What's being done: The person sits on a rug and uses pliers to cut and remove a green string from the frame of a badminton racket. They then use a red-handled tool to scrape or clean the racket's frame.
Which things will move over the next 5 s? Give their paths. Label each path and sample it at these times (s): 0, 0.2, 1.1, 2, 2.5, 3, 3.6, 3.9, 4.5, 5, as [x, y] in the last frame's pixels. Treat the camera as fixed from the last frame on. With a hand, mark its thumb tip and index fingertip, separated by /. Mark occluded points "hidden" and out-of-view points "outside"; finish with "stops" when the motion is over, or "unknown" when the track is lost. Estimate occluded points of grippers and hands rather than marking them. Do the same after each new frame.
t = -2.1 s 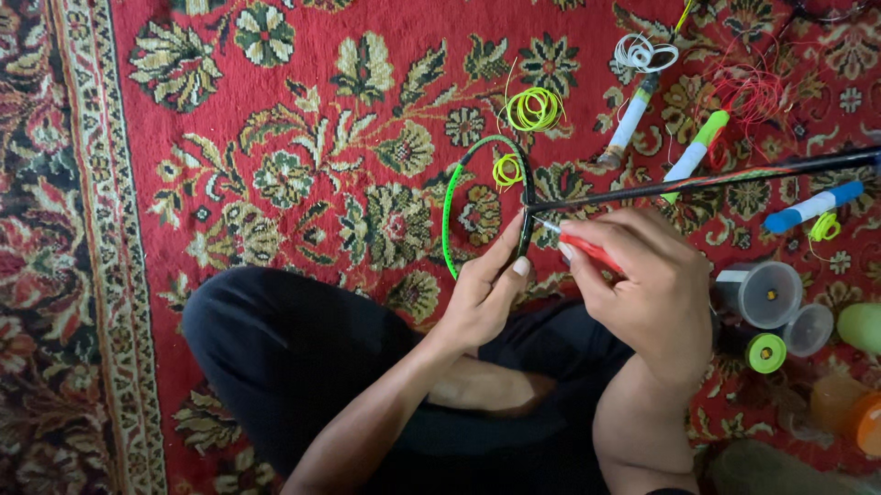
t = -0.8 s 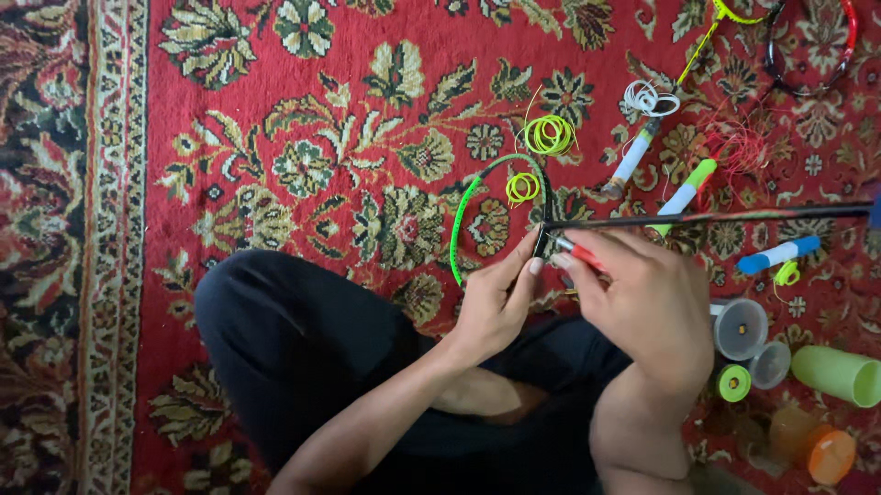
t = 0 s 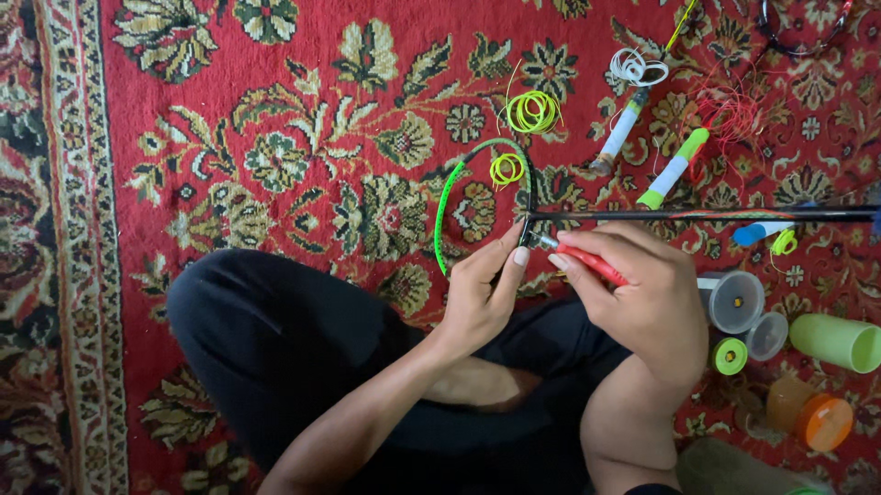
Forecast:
black and green badminton racket: [533, 216] [535, 220] [534, 218] [535, 225] [542, 238] [532, 214] [526, 212] [533, 221] [536, 229] [518, 196]
red-handled tool: [585, 258] [576, 264] [591, 272] [585, 275] [574, 287] [555, 260] [571, 275] [567, 280] [552, 279] [584, 276]
left hand: [521, 254]/[524, 224] [524, 259]/[530, 225] [536, 254]/[531, 222] [535, 258]/[538, 230] [540, 273]/[538, 240] [531, 257]/[531, 231] [527, 255]/[525, 255] [534, 264]/[523, 262] [542, 278]/[525, 259] [522, 242]/[510, 257]
right hand: [560, 253]/[563, 235] [557, 265]/[557, 243] [578, 278]/[584, 243] [571, 272]/[572, 249] [565, 273]/[559, 271] [564, 268]/[556, 246] [551, 269]/[555, 254] [554, 279]/[554, 259] [553, 277]/[552, 267] [563, 271]/[570, 255]

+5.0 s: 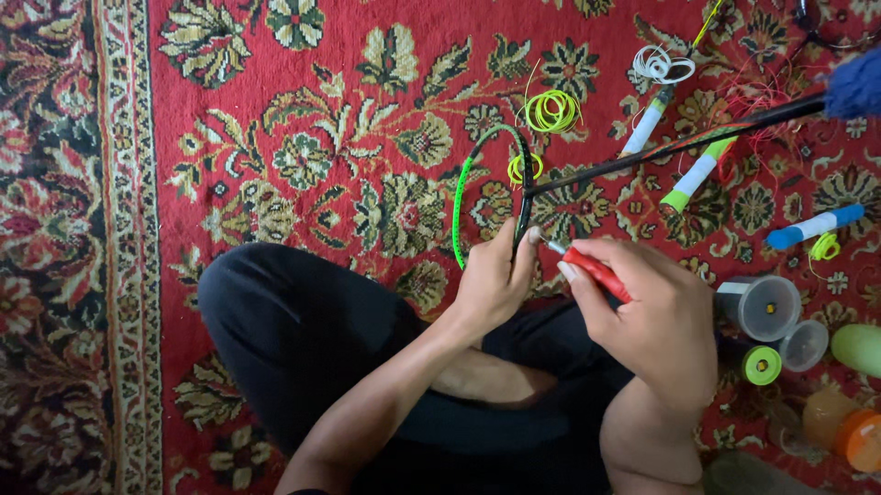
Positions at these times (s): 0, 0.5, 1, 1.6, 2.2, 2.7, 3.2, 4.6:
black and green badminton racket: [530, 191] [535, 196] [545, 216] [536, 188] [548, 193] [543, 188] [528, 165] [537, 159]
red-handled tool: [592, 268] [578, 264] [573, 281] [590, 267] [552, 261] [559, 262] [564, 261] [574, 261]
left hand: [533, 236]/[522, 252] [534, 243]/[526, 251] [553, 267]/[540, 259] [542, 237]/[545, 231] [553, 253]/[545, 244] [546, 248]/[543, 222] [530, 226]/[526, 224] [542, 226]/[546, 222]
right hand: [571, 262]/[578, 247] [562, 260]/[567, 246] [555, 273]/[575, 279] [567, 261]/[574, 243] [552, 263]/[553, 252] [548, 266]/[551, 244] [541, 255]/[547, 238] [551, 257]/[553, 239]

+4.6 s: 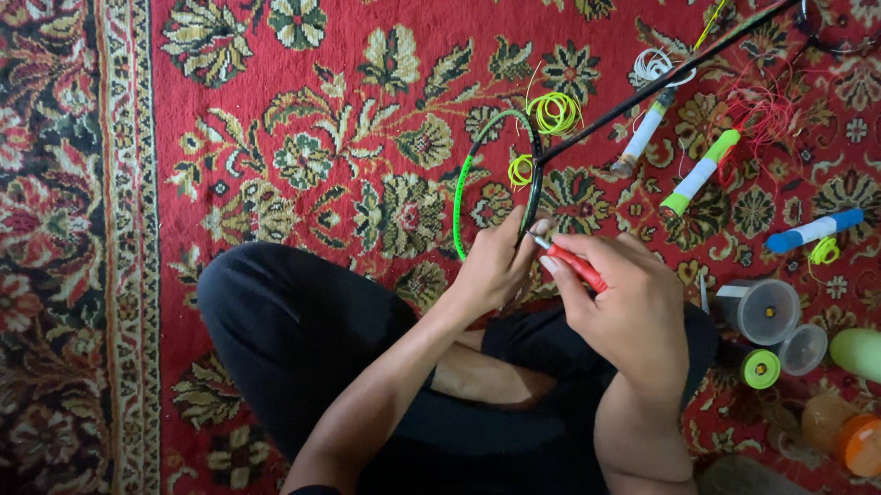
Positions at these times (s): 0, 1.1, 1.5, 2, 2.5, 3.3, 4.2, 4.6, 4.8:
black and green badminton racket: [538, 161] [527, 137] [534, 142] [536, 146] [539, 127] [525, 125] [513, 112] [529, 119] [541, 130]
red-handled tool: [574, 263] [573, 255] [562, 260] [555, 260] [571, 252] hidden [555, 253] [553, 257] [546, 250]
left hand: [543, 228]/[547, 224] [533, 217]/[537, 211] [541, 220]/[543, 218] [548, 236]/[550, 224] [538, 212]/[533, 214] [545, 225]/[547, 213] [522, 208]/[533, 206] [535, 221]/[543, 219] [554, 237]/[551, 223]
right hand: [551, 259]/[554, 240] [557, 252]/[563, 235] [541, 253]/[550, 237] [538, 255]/[555, 248] [555, 244]/[557, 225] [524, 247]/[524, 232] [532, 243]/[538, 229] [540, 249]/[543, 234] [546, 253]/[548, 238]

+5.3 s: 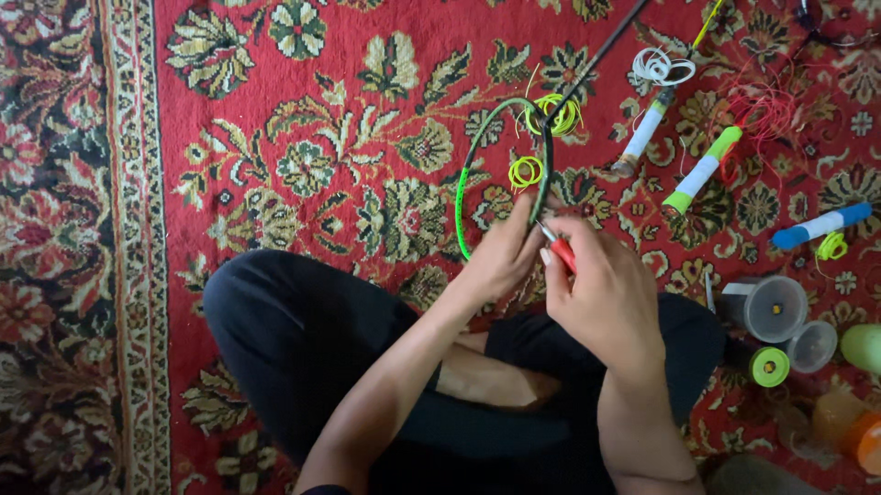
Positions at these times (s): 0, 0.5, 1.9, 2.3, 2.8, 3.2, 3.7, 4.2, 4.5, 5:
black and green badminton racket: [546, 125] [545, 110] [536, 106] [529, 102] [530, 103] [531, 103] [535, 108] [518, 95] [497, 82] [501, 86]
red-handled tool: [563, 252] [582, 250] [573, 253] [565, 249] [559, 251] [557, 251] [540, 245] [561, 242] [552, 243] [543, 240]
left hand: [553, 229]/[549, 212] [548, 215]/[556, 205] [539, 213]/[545, 205] [534, 209]/[545, 202] [536, 210]/[549, 205] [535, 213]/[546, 210] [551, 229]/[552, 214] [524, 207]/[536, 198] [512, 201]/[528, 192] [520, 197]/[535, 194]
right hand: [553, 253]/[557, 227] [567, 242]/[570, 230] [555, 246]/[562, 221] [545, 241]/[548, 226] [545, 244]/[547, 228] [541, 248]/[544, 232] [536, 252]/[540, 234] [548, 253]/[562, 228] [535, 237]/[542, 224] [525, 234]/[533, 222]

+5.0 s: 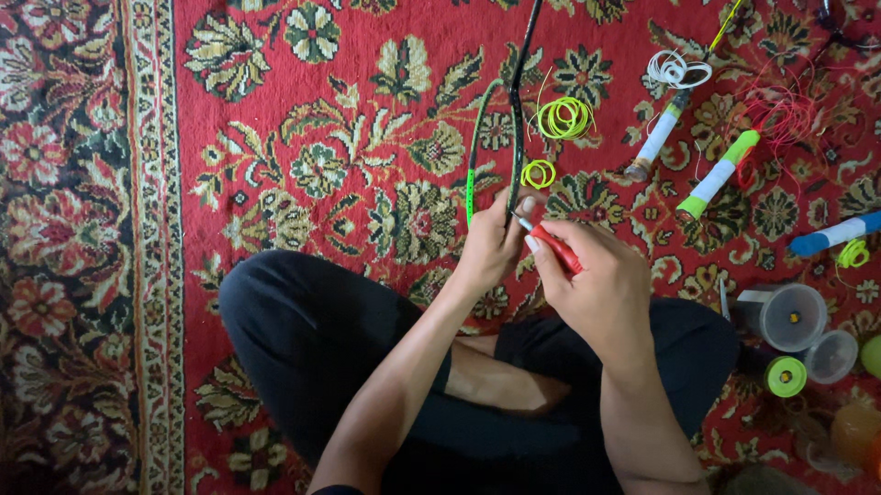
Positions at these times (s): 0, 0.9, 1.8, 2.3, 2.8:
black and green badminton racket: [515, 92] [534, 89] [541, 106] [507, 88] [519, 94]
left hand: [531, 202]/[547, 199] [542, 203]/[548, 205] [553, 235]/[561, 217] [525, 209]/[539, 205] [535, 212]/[549, 212]

